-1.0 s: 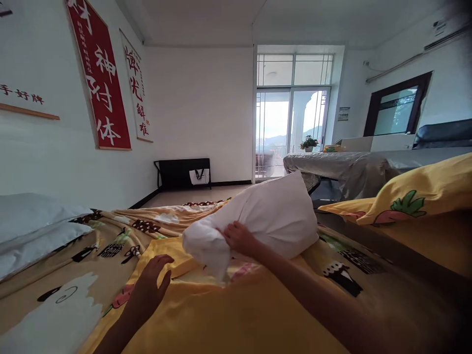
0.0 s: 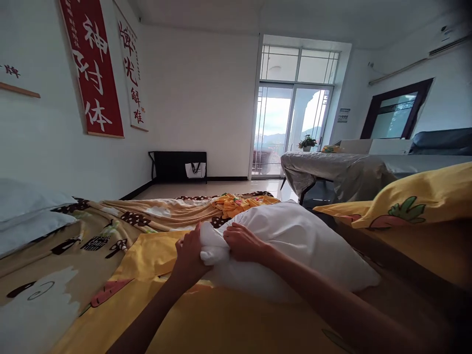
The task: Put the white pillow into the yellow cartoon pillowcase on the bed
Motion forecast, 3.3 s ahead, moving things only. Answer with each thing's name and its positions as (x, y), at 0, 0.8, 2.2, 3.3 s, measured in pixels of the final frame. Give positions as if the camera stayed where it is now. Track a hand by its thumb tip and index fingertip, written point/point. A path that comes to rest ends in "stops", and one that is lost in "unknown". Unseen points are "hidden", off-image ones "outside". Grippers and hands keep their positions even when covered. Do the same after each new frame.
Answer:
white pillow: (280, 251) (275, 248) (279, 248) (262, 248)
yellow cartoon pillowcase: (210, 315) (210, 315) (177, 325) (160, 319)
left hand: (210, 260)/(205, 231) (205, 260)/(207, 256) (191, 299)/(192, 305) (184, 249)/(183, 249)
right hand: (229, 247)/(226, 246) (229, 272)/(220, 226) (220, 232)/(220, 228) (208, 261)/(194, 248)

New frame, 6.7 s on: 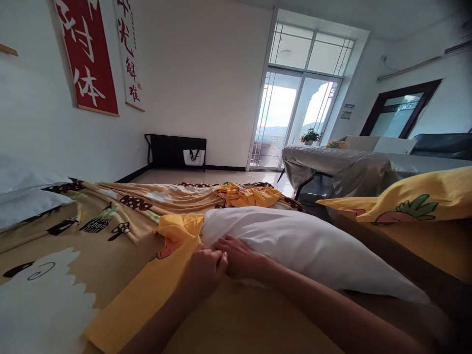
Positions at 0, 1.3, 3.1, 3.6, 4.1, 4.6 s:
white pillow: (302, 251) hidden hidden (300, 260) (296, 259) (301, 257)
yellow cartoon pillowcase: (195, 300) (202, 298) (188, 247) (178, 274) (181, 281) (188, 276)
left hand: (224, 254)/(221, 267) (225, 264)/(226, 267) (237, 218)/(240, 215) (212, 228)/(210, 230) (212, 288)/(206, 290) (235, 274)/(240, 272)

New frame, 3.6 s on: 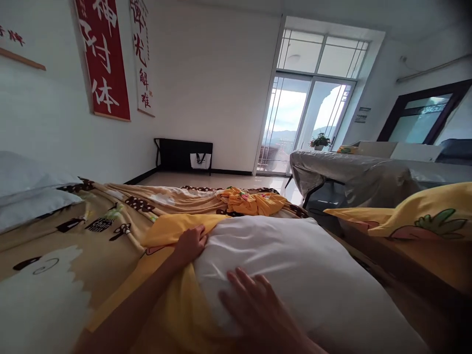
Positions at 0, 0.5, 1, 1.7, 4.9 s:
white pillow: (295, 275) (291, 274) (297, 272) (284, 275) (279, 260)
yellow cartoon pillowcase: (170, 280) (169, 288) (176, 284) (170, 287) (176, 288)
left hand: (207, 234)/(206, 236) (201, 299)/(194, 300) (223, 285)/(229, 284) (207, 339)/(209, 342) (126, 277)/(129, 264)
right hand: (238, 318)/(222, 287) (237, 293)/(224, 277) (221, 269)/(222, 273) (212, 289)/(219, 294) (165, 248)/(166, 248)

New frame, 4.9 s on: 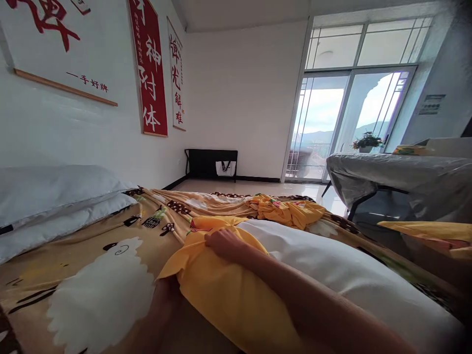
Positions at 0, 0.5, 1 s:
left hand: (181, 264)/(182, 254) (185, 253)/(191, 243) (195, 248)/(202, 240)
right hand: (211, 243)/(210, 244) (213, 232)/(212, 232) (202, 250)/(201, 250)

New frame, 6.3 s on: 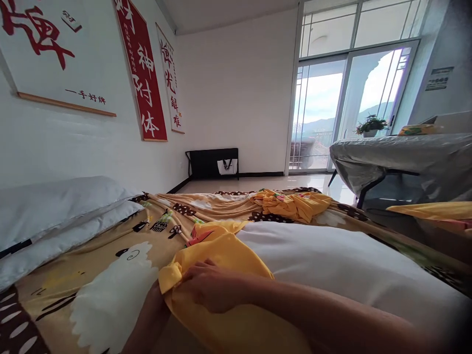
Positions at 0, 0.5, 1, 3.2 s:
white pillow: (324, 267) (342, 284) (349, 261) (348, 287)
yellow cartoon pillowcase: (221, 280) (225, 291) (252, 258) (237, 291)
left hand: (177, 272)/(181, 265) (182, 270)/(187, 260) (178, 230)/(182, 220) (168, 289)/(173, 275)
right hand: (196, 297)/(182, 292) (266, 314)/(268, 311) (304, 281)/(296, 279) (241, 242)/(244, 244)

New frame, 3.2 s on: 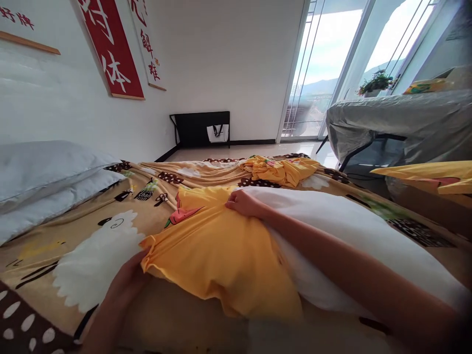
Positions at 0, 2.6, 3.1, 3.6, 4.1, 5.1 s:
white pillow: (324, 241) (305, 230) (329, 241) (329, 240) (331, 231) (322, 232)
yellow cartoon pillowcase: (221, 251) (172, 215) (168, 207) (171, 202) (192, 204) (197, 183)
left hand: (151, 255)/(157, 241) (155, 235)/(132, 219) (215, 174)/(218, 172) (232, 162)/(234, 163) (282, 184)/(283, 182) (258, 209)/(254, 206)
right hand: (227, 207)/(230, 209) (284, 199)/(296, 202) (268, 217)/(268, 180) (257, 217)/(254, 210) (242, 193)/(240, 197) (241, 145)/(247, 156)

